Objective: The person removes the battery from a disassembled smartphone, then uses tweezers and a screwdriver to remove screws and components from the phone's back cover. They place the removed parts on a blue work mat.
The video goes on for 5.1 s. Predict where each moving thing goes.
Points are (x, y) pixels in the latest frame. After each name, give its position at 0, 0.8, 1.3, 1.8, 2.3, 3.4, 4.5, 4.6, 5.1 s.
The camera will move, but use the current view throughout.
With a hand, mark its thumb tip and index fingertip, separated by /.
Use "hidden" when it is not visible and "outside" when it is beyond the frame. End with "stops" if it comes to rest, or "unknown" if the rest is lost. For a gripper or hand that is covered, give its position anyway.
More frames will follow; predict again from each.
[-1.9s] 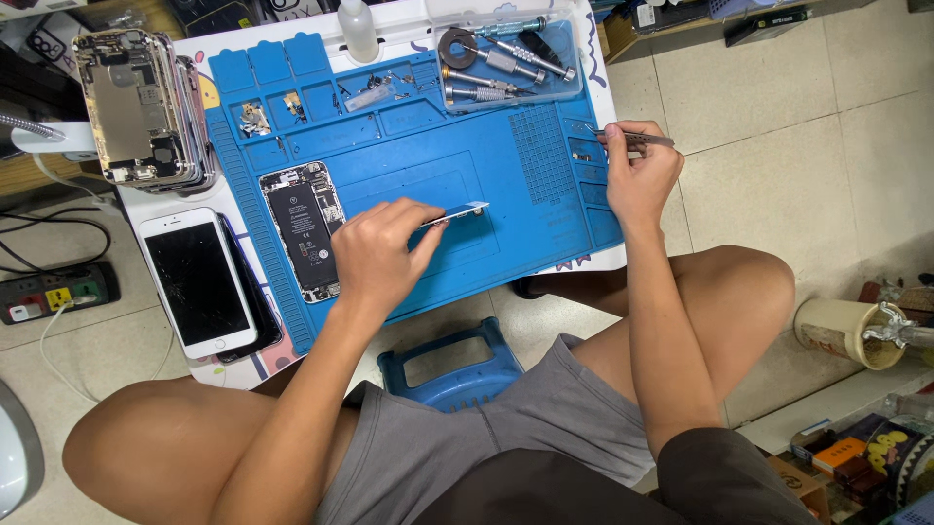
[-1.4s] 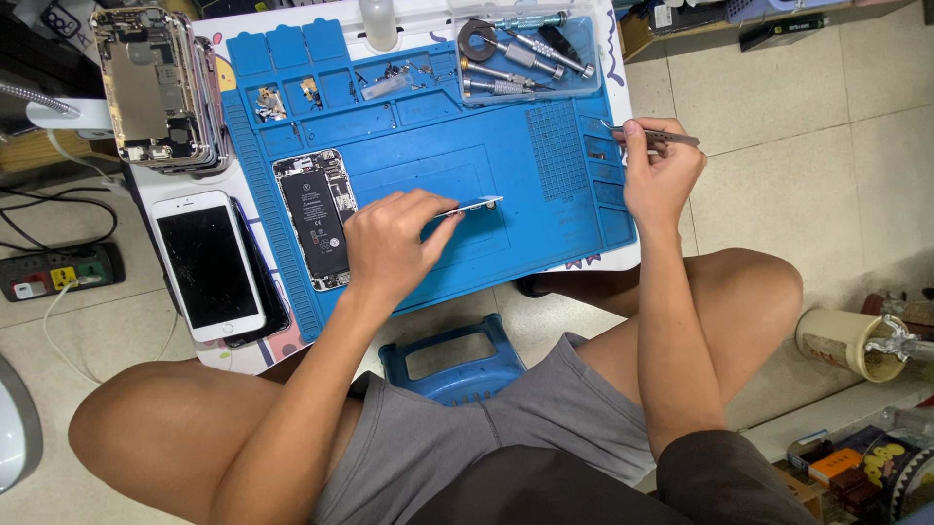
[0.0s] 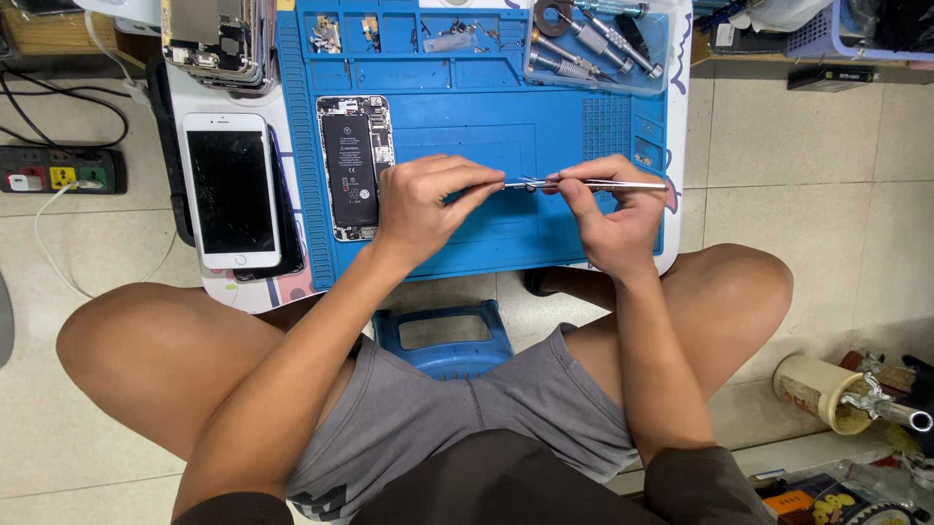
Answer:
curved metal tweezers: (595, 184) (558, 224) (558, 222) (557, 219) (614, 187) (604, 183) stops
left hand: (494, 175)/(504, 179) (491, 177)/(502, 175) (491, 177)/(502, 175) (492, 177)/(503, 174) (499, 186)/(503, 181) (532, 179)/(533, 179) (530, 180)/(530, 173) (531, 181)/(532, 168) (525, 179)/(533, 177)
right hand: (557, 176)/(556, 176) (532, 204)/(520, 204) (530, 202)/(517, 203) (525, 197)/(516, 197) (579, 175)/(575, 173) (577, 174)/(569, 174) (567, 180)/(562, 181) stops

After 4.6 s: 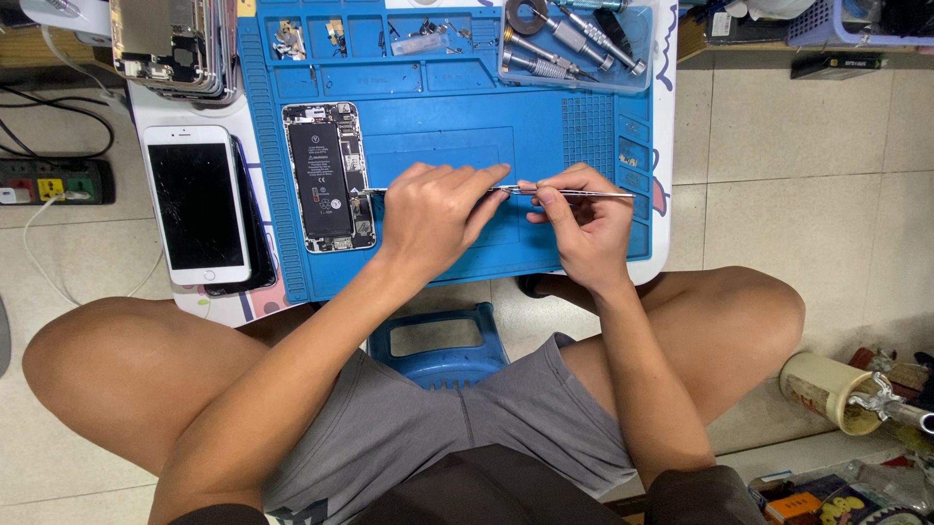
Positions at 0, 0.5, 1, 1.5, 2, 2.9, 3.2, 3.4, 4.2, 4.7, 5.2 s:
curved metal tweezers: (572, 193) (574, 190) (576, 192) (628, 180) (554, 193) (508, 199) stops
silver precision screwdriver: (572, 38) (572, 38) (572, 38) (572, 38) (572, 38) (573, 30) (602, 36) (631, 120) (590, 126) (563, 137) (549, 149)
left hand: (501, 187)/(503, 174) (496, 185)/(502, 184) (496, 182)/(501, 193) (497, 184)/(501, 194) (494, 185)/(499, 187) (502, 188)/(495, 188) (500, 185)/(496, 185) stops
right hand: (538, 186)/(534, 185) (538, 186)/(534, 185) (538, 185)/(533, 183) (586, 167)/(580, 162) (543, 155)/(528, 144) (579, 48)/(591, 34) (624, 42)/(631, 36) (639, 113)/(645, 100) (575, 140)/(657, 84) (555, 149)/(632, 100) (535, 165)/(603, 118)

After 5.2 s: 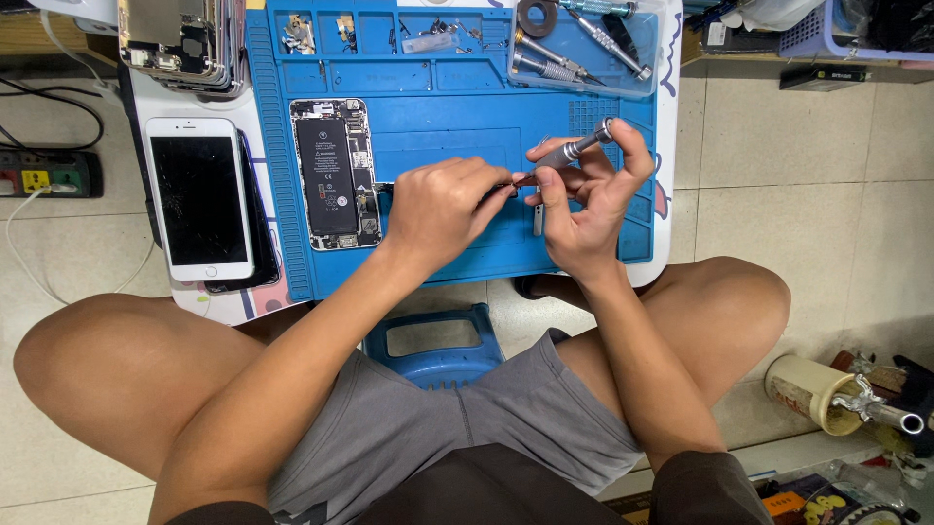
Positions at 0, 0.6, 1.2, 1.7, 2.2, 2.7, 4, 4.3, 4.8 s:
silver precision screwdriver: (562, 153) (556, 156) (554, 159) (547, 163) (540, 166) (544, 167) stops
right hand: (546, 168)/(618, 123) (537, 171)/(599, 127) (536, 172)/(594, 131) (531, 177)/(582, 141) (529, 174)/(565, 150) (539, 171)/(571, 158) (533, 186)/(574, 171) (532, 179)/(574, 171) (535, 185)/(569, 165)

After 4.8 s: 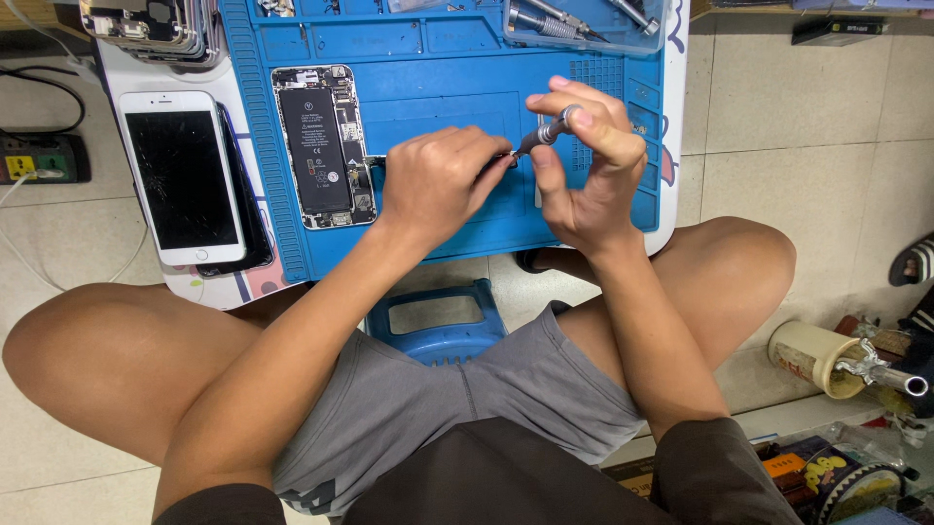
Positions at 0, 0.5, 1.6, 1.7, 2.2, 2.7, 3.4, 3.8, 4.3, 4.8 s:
curved metal tweezers: (537, 175) (537, 175) (537, 175) (537, 175) (537, 175) (537, 175) (537, 175) (533, 163) (614, 181) (628, 172)
silver precision screwdriver: (546, 134) (551, 128) (577, 126) (577, 124) (619, 85) outside outside stops
left hand: (508, 153)/(502, 152) (508, 152)/(502, 152) (505, 144)/(497, 139) (505, 144)/(498, 140) (478, 146)/(488, 123) (458, 148)/(446, 130) (475, 149)/(454, 140) (475, 151)/(456, 142) (474, 144)/(456, 136) (475, 151)/(472, 140)
right hand: (536, 149)/(573, 124) (541, 136)/(587, 117) (554, 120)/(565, 88) (552, 117)/(556, 86) (603, 74)/(573, 88) outside (601, 15)/outside (533, 149)/(551, 143) (585, 169)/(583, 156) (553, 157)/(553, 148)

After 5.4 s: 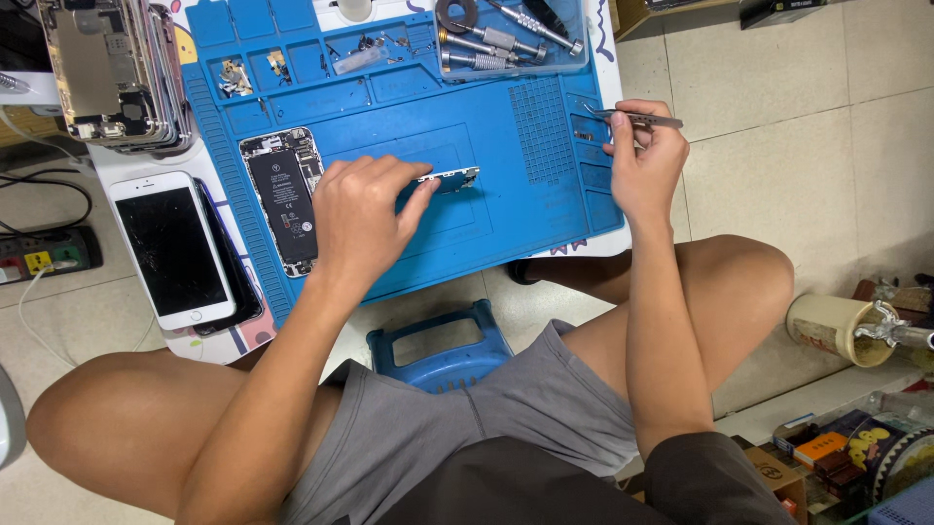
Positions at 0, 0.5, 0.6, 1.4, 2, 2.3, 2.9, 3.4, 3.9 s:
white-edged phone screen assembly: (416, 185) (416, 183) (414, 184) (416, 184) (416, 187) (405, 194) (392, 200) stops
curved metal tweezers: (635, 117) (635, 118) (634, 117) (630, 116) (629, 114) (517, 156) (493, 163) (499, 160) (484, 209)
left hand: (434, 182)/(427, 174) (431, 180)/(428, 175) (431, 181)/(428, 176) (432, 183)/(429, 178) (422, 163)/(425, 150) (417, 166)/(418, 153) (412, 171)/(419, 170) stops
right hand: (621, 115)/(621, 105) (619, 116)/(617, 108) (617, 114)/(615, 108) (615, 114)/(612, 108) (605, 110)/(599, 104) (495, 156)/(490, 152) (468, 169)/(464, 165) (474, 167)/(469, 164) (468, 194)/(443, 201)

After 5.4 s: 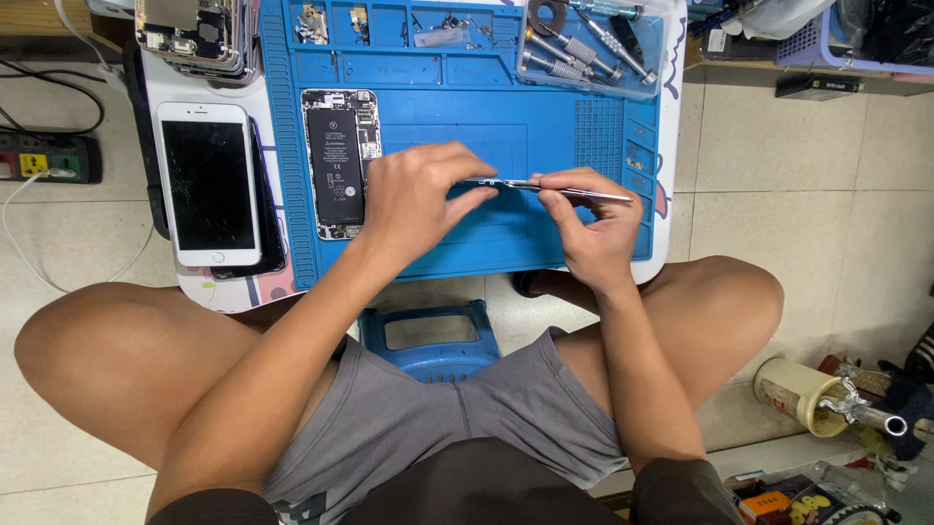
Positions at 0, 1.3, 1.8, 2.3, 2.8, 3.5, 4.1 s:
curved metal tweezers: (569, 191) (555, 193) (555, 192) (555, 193) (556, 195) (575, 165) (551, 165)
right hand: (541, 186)/(539, 184) (530, 189)/(528, 186) (530, 189)/(528, 189) (531, 190)/(528, 189) (531, 190)/(529, 190) (564, 156)/(555, 143) (609, 65)/(608, 58)

